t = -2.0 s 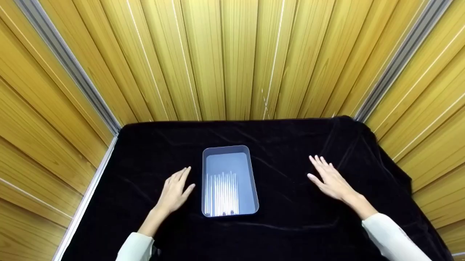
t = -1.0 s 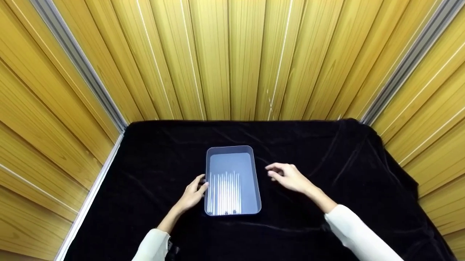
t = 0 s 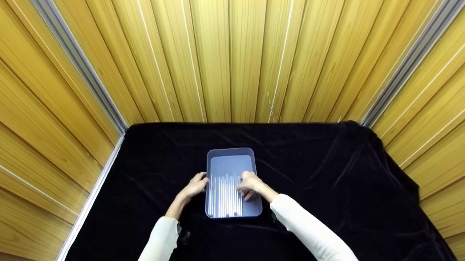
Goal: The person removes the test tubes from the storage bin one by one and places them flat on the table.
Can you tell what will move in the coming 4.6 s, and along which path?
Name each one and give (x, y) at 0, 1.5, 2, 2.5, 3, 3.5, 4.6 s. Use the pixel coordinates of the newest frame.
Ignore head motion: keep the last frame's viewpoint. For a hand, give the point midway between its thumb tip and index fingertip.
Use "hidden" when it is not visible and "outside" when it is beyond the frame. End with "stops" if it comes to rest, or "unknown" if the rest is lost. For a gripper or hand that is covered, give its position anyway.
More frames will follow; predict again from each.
clear glass test tube: (240, 195) (247, 186) (270, 172) (291, 167) (293, 172) (294, 181) (296, 183)
right hand: (242, 190) (248, 177) (269, 163) (292, 159) (295, 165) (296, 174) (297, 170)

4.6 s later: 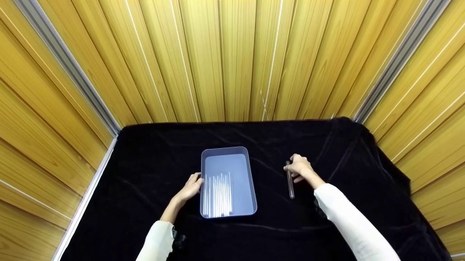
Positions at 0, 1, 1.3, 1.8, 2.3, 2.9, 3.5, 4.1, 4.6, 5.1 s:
clear glass test tube: (230, 194) (230, 194) (230, 193) (233, 194) (235, 195) (239, 192) (247, 183) (257, 176) (263, 174) (277, 171)
right hand: (291, 167) (242, 177) (238, 191) (236, 194) (240, 195) (241, 192) (248, 179) (258, 171) (264, 169) (278, 167)

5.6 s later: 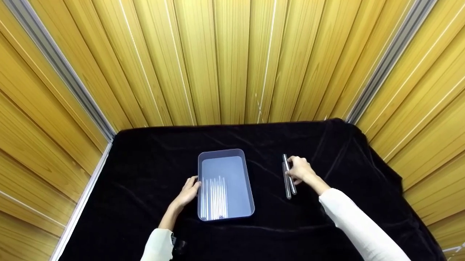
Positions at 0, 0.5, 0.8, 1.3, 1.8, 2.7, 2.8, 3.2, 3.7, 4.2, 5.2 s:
right hand: (291, 169) (299, 174) (297, 175) (296, 176) (293, 178) (294, 174) (293, 173) (278, 170) (252, 172) (236, 184) (230, 200)

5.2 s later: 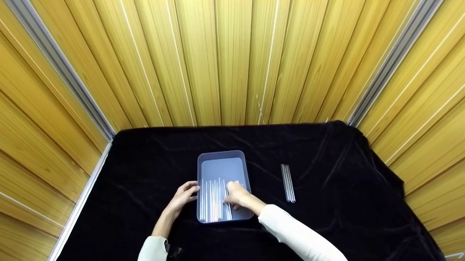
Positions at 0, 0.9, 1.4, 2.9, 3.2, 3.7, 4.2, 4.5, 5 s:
clear glass test tube: (227, 200) (233, 200) (234, 191) (288, 167) (295, 170) (297, 182) stops
right hand: (230, 203) (237, 201) (238, 193) (290, 166) (298, 169) (300, 181) (299, 184) (298, 183) (299, 179)

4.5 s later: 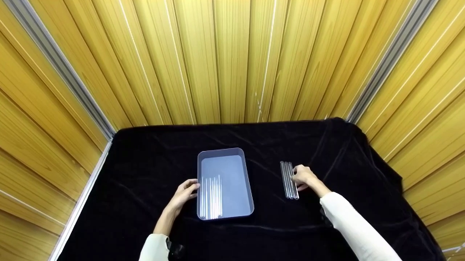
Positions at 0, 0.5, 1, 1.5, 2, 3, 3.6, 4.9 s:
clear glass test tube: (219, 196) (219, 196) (219, 196) (219, 196) (219, 196) (220, 196) (225, 195) (243, 180)
right hand: (297, 179) (299, 175) (294, 165) (272, 164) (251, 167) (227, 191) (227, 194) (244, 175)

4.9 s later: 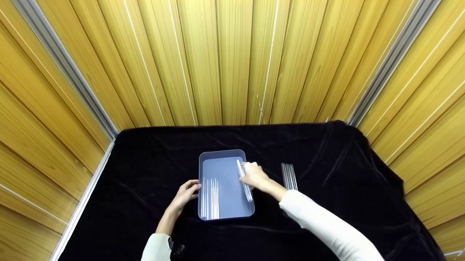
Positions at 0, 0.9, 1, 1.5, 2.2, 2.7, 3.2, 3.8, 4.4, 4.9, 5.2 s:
clear glass test tube: (244, 181) (275, 171) (281, 171) (295, 173) (300, 180) stops
right hand: (245, 176) (277, 165) (282, 165) (297, 166) (303, 175) (302, 179) (302, 177) (303, 172) (281, 166) (247, 170) (234, 178)

